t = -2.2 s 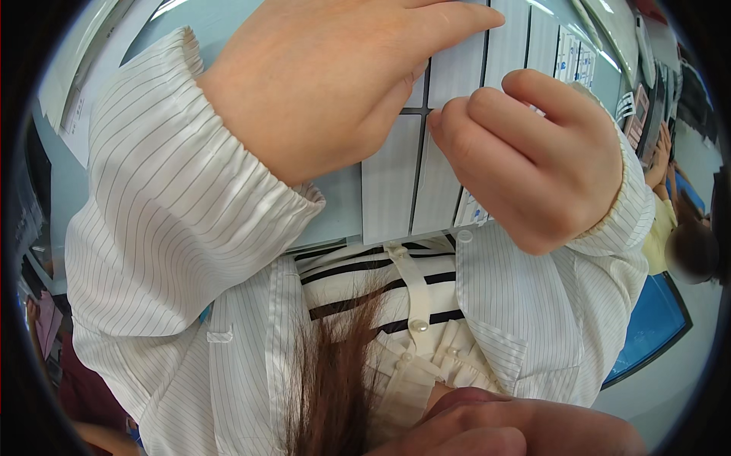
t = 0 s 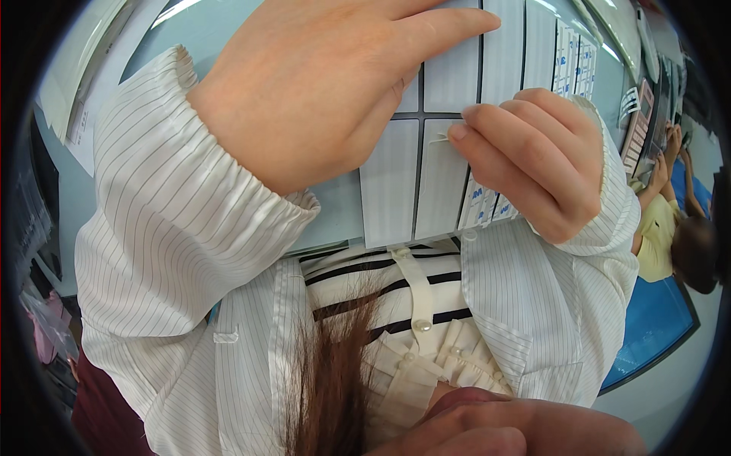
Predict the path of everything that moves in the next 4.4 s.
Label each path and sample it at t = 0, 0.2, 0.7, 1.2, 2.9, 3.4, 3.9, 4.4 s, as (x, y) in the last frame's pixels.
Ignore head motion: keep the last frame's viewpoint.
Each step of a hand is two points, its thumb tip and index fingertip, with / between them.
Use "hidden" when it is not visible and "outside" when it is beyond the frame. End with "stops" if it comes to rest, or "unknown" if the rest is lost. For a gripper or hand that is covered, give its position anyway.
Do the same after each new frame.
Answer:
thin translucent adhesive strip: (440, 138) (443, 135) (445, 130) (442, 133) (453, 165) (427, 191) (431, 252) (487, 201)
left hand: (378, 59)/(465, 8) (399, 48)/(490, 4) (428, 72)/outside (427, 79)/(518, 24) unknown
right hand: (483, 152)/(469, 124) (484, 134)/(471, 118) (482, 127)/(463, 111) (481, 154)/(475, 124) (495, 185)/(490, 169) (442, 216)/(458, 209) (443, 292)/(462, 304) (484, 253)/(512, 220)

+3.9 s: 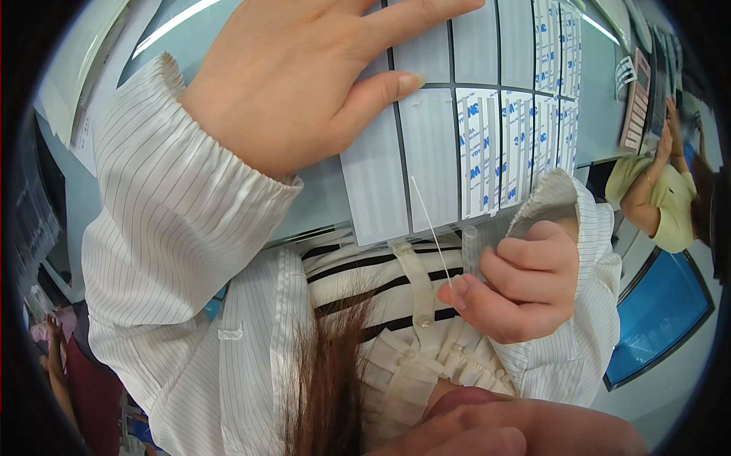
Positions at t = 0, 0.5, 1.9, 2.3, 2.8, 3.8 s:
thin translucent adhesive strip: (433, 234) (483, 172) (440, 164) (467, 188) (462, 201) (487, 203)
left hand: (385, 71)/outside (430, 59)/outside (407, 55)/outside (417, 52)/outside (402, 57)/outside (412, 58)/outside
right hand: (449, 274)/(468, 285) (485, 227)/(510, 190) (458, 186)/(457, 166) (462, 191)/(468, 175) (450, 217)/(469, 198) (467, 209)/(489, 192)

